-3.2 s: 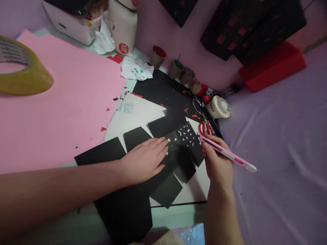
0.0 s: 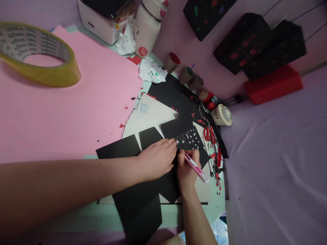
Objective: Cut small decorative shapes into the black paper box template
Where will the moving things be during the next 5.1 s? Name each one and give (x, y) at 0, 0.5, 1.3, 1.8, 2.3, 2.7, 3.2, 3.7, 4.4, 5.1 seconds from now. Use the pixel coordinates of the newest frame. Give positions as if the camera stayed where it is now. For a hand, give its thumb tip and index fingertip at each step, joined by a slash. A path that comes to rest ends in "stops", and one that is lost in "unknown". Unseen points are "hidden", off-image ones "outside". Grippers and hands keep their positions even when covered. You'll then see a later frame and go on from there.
pink pen-style craft knife: (195, 167) (195, 167) (195, 166) (197, 167) (195, 167) (196, 167) (197, 169) (198, 170) (202, 165) (200, 165)
black paper box template: (151, 171) (151, 171) (151, 171) (151, 171) (151, 171) (151, 171) (151, 171) (151, 171) (157, 169) (159, 167)
left hand: (175, 164)/(178, 147) (175, 164)/(177, 148) (175, 164)/(177, 148) (175, 165)/(177, 148) (174, 165)/(177, 148) (174, 164)/(177, 148) (174, 164)/(176, 149) (174, 164)/(176, 149) (175, 141)/(179, 124) (177, 130)/(180, 116)

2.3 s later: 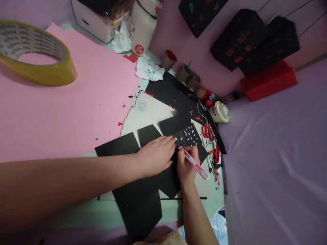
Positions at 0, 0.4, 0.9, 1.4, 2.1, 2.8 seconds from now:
pink pen-style craft knife: (194, 163) (194, 163) (196, 165) (196, 166) (201, 161) (198, 161)
black paper box template: (150, 168) (150, 168) (150, 168) (150, 168) (157, 166) (160, 164)
left hand: (173, 161)/(175, 145) (173, 161)/(175, 145) (173, 161)/(175, 146) (172, 160)/(175, 146) (173, 138)/(176, 121) (175, 127)/(178, 114)

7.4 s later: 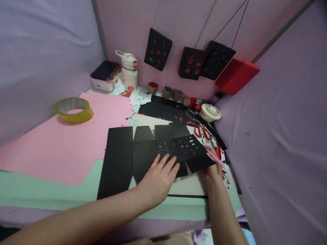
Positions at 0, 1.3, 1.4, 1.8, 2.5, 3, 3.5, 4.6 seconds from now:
pink pen-style craft knife: (216, 159) (189, 154) (191, 152) (194, 152) (190, 153) (186, 156) stops
left hand: (169, 175)/(178, 165) (165, 170)/(169, 156) (164, 159)/(169, 144) (172, 156)/(171, 139) (171, 157)/(174, 136) stops
right hand: (207, 147)/(208, 146) (174, 150)/(175, 151) (177, 147)/(177, 148) (178, 146)/(179, 147) (176, 146)/(177, 148) (174, 147)/(176, 150) (174, 148)/(175, 151) (175, 149)/(176, 153)

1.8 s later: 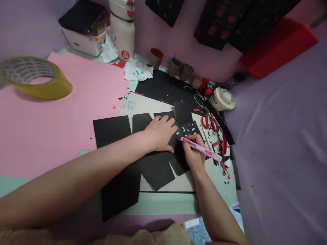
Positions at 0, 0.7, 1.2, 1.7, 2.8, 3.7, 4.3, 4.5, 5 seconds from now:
pink pen-style craft knife: (201, 149) (195, 149) (191, 153) (189, 154) (191, 156) (191, 153) (188, 156) (190, 157) (192, 156)
left hand: (174, 150)/(174, 130) (172, 151)/(178, 126) (172, 150)/(177, 126) (172, 150)/(177, 126) (172, 149)/(177, 126) (171, 137)/(177, 126) stops
right hand: (183, 139)/(184, 141) (180, 140)/(180, 142) (178, 141)/(179, 144) (178, 142)/(178, 145) (178, 143)/(179, 148) (178, 141)/(178, 144) (177, 142)/(177, 145) (178, 143)/(178, 146) (178, 143)/(179, 148)

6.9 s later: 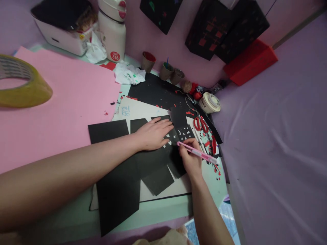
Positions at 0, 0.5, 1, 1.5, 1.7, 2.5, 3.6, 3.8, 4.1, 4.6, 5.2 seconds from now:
pink pen-style craft knife: (197, 152) (193, 151) (194, 153) (194, 153) (193, 153) (193, 153) (191, 155) (191, 156) (192, 155) (195, 155) (208, 154)
right hand: (181, 144)/(182, 144) (178, 144)/(180, 146) (179, 144)/(180, 148) (179, 144)/(180, 149) (179, 145)/(180, 149) (179, 145)/(181, 150) (178, 145)/(180, 150) (179, 146)/(180, 151) (179, 146)/(180, 151) (182, 144)/(182, 147) (196, 138)/(194, 134)

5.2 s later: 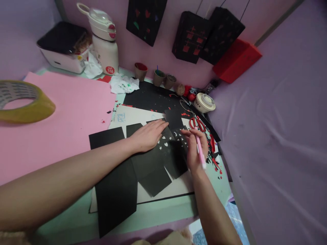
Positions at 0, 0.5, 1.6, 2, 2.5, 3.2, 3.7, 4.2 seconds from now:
pink pen-style craft knife: (200, 150) (184, 151) (208, 138) (202, 141) (193, 143) (186, 159) (185, 158) (186, 153)
black paper box template: (141, 160) (141, 160) (141, 158) (138, 157) (139, 155) stops
left hand: (162, 133)/(167, 123) (162, 135)/(167, 124) (165, 141)/(168, 125) (162, 146)/(171, 130) (162, 183)/(165, 157) stops
right hand: (187, 136)/(185, 133) (173, 145)/(173, 140) (202, 124)/(197, 122) (188, 134)/(188, 131) (177, 143)/(178, 142) (169, 153)/(171, 157) (169, 153)/(171, 155) (170, 152)/(172, 152)

